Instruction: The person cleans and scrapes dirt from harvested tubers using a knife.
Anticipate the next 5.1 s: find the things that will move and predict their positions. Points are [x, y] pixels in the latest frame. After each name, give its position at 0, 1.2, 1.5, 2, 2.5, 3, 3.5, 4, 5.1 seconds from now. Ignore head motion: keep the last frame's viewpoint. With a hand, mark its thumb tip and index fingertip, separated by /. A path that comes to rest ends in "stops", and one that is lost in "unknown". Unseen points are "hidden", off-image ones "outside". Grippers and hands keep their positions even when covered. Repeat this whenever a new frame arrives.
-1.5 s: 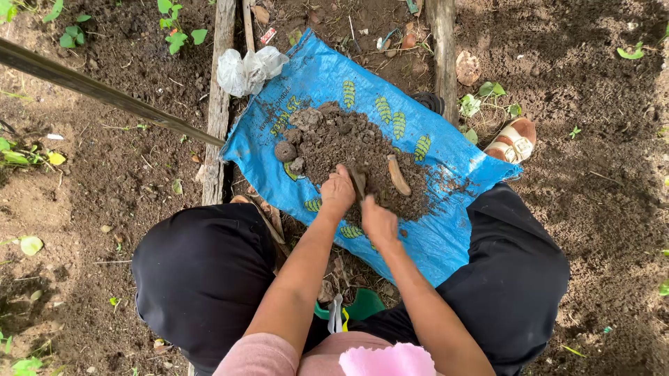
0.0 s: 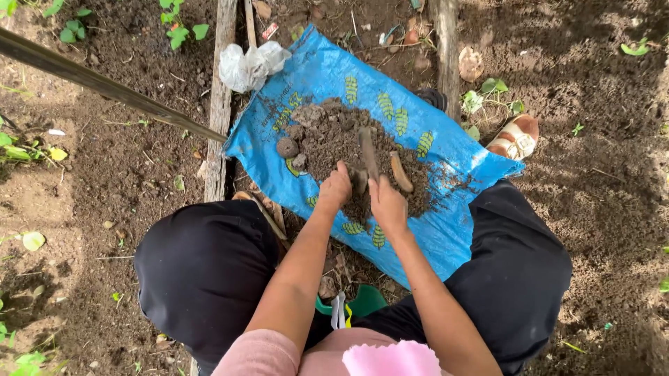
dirt-covered knife: [369, 157] [359, 172] [360, 180] [363, 180] [362, 176] [368, 166] [374, 168] [378, 167] [363, 173]
left hand: [344, 184]/[336, 163] [346, 180]/[341, 162] [345, 177]/[343, 167] [344, 178]/[341, 160] [344, 182]/[341, 159] [345, 180]/[340, 162] [346, 174]/[343, 167] [356, 176]/[347, 157] [352, 178]/[340, 158]
right hand: [372, 184]/[379, 189] [366, 195]/[374, 199] [365, 202]/[374, 205] [368, 201]/[375, 205] [366, 195]/[374, 200] [373, 193]/[380, 199] [375, 190]/[382, 196] [381, 195]/[388, 193] [368, 194]/[377, 197]

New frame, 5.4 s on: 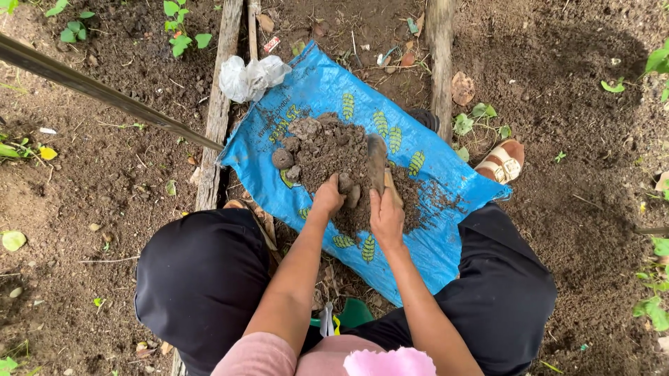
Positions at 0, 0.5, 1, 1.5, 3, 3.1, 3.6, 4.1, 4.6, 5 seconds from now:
dirt-covered knife: [376, 165] [373, 170] [361, 170] [371, 165] [358, 179] [351, 189] [360, 175] [354, 188] [351, 190] [349, 195]
right hand: [374, 195]/[379, 195] [367, 197]/[375, 203] [366, 196]/[373, 201] [369, 190]/[375, 201] [357, 205]/[365, 207] [353, 211]/[362, 213] [361, 200]/[368, 204] [359, 209]/[367, 214] [356, 209]/[365, 213] [353, 214]/[361, 217]

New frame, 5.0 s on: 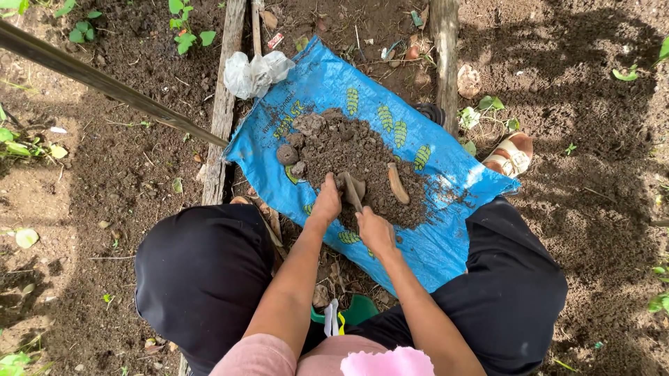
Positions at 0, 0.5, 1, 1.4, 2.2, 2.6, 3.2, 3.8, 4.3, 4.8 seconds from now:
dirt-covered knife: [352, 193] [352, 176] [356, 167] [352, 178] [363, 185] [369, 186] [367, 180] [361, 192] [368, 184] [377, 190]
small muddy tuber piece: [340, 181] [340, 182] [339, 181] [338, 182] [343, 170] [339, 168] [338, 168] [340, 167] [340, 167] [330, 156]
left hand: [335, 195]/[329, 172] [335, 200]/[331, 172] [333, 196]/[327, 171] [333, 202]/[326, 175] [343, 181]/[335, 167] [344, 180]/[330, 165] [347, 188]/[345, 180] [345, 188]/[345, 182] [350, 185]/[350, 177] [334, 169]/[328, 147]
right hand: [357, 213]/[365, 216] [357, 202]/[365, 204] [359, 200]/[367, 204] [357, 205]/[366, 208] [365, 207]/[374, 212] [371, 208]/[379, 214] [372, 208]/[379, 212] [365, 214]/[373, 219] [371, 206]/[378, 210] [376, 206]/[378, 214]

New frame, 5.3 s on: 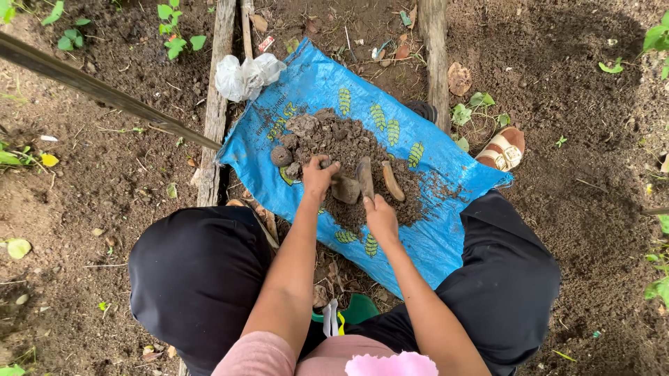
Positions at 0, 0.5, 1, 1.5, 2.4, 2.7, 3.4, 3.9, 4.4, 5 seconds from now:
dirt-covered knife: [366, 179] [355, 178] [352, 192] [355, 190] [351, 194] [361, 162] [349, 184] [351, 175] [354, 168] [353, 164]
small muddy tuber piece: [324, 162] [109, 102] [109, 102] hidden hidden hidden hidden hidden hidden hidden
left hand: [337, 165]/[327, 158] [337, 177]/[333, 173] [326, 176]/[332, 177] [334, 169]/[329, 175] [324, 171]/[321, 180] stops
right hand: [367, 198]/[371, 203] [361, 201]/[369, 206] [359, 213]/[367, 215] [359, 210]/[367, 214] [355, 214]/[364, 215] [366, 193]/[372, 198] [354, 204]/[362, 209] [356, 202]/[364, 204] [358, 199]/[365, 201] [355, 197]/[364, 201]

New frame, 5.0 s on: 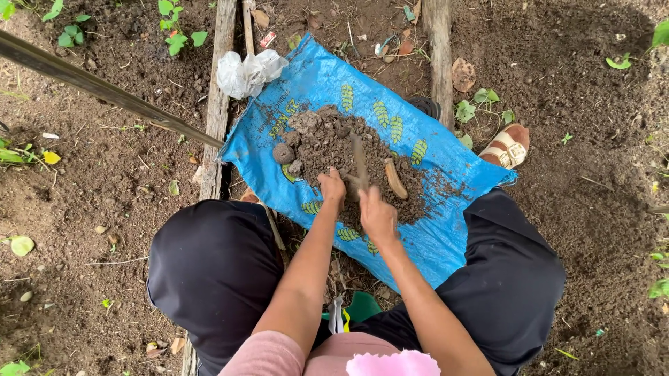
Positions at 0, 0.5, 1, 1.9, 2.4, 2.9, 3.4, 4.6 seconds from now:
dirt-covered knife: [360, 162] [351, 182] [364, 162] [366, 162] [355, 177] [355, 192] [353, 184] [351, 184]
right hand: [361, 194]/[370, 198] [356, 207]/[365, 211] [365, 194]/[373, 199] [366, 193]/[374, 199] [361, 203]/[369, 205] [359, 214]/[367, 218] [360, 205]/[367, 209] [355, 207]/[361, 208]

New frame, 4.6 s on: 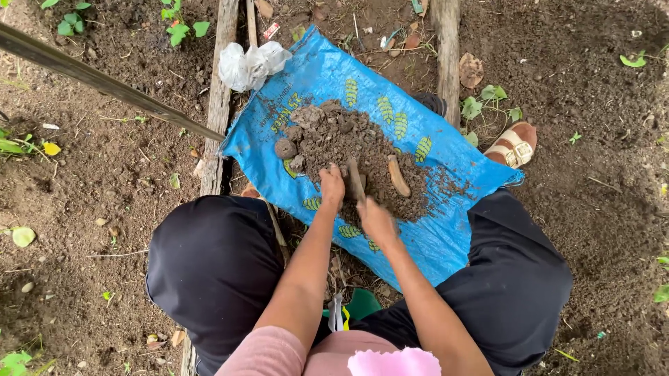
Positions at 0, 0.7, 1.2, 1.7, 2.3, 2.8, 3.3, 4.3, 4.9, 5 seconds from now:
dirt-covered knife: [355, 180] [369, 154] [372, 156] [372, 159] [358, 187] [356, 184] [355, 179] [365, 162] [371, 153] [354, 181]
right hand: [359, 203]/[364, 204] [369, 187]/[375, 190] [372, 188]/[376, 191] [371, 191]/[374, 194] [359, 205]/[367, 209] [360, 204]/[368, 209] [359, 201]/[366, 205] [368, 190]/[374, 193] [370, 186]/[376, 186] [358, 203]/[367, 208]

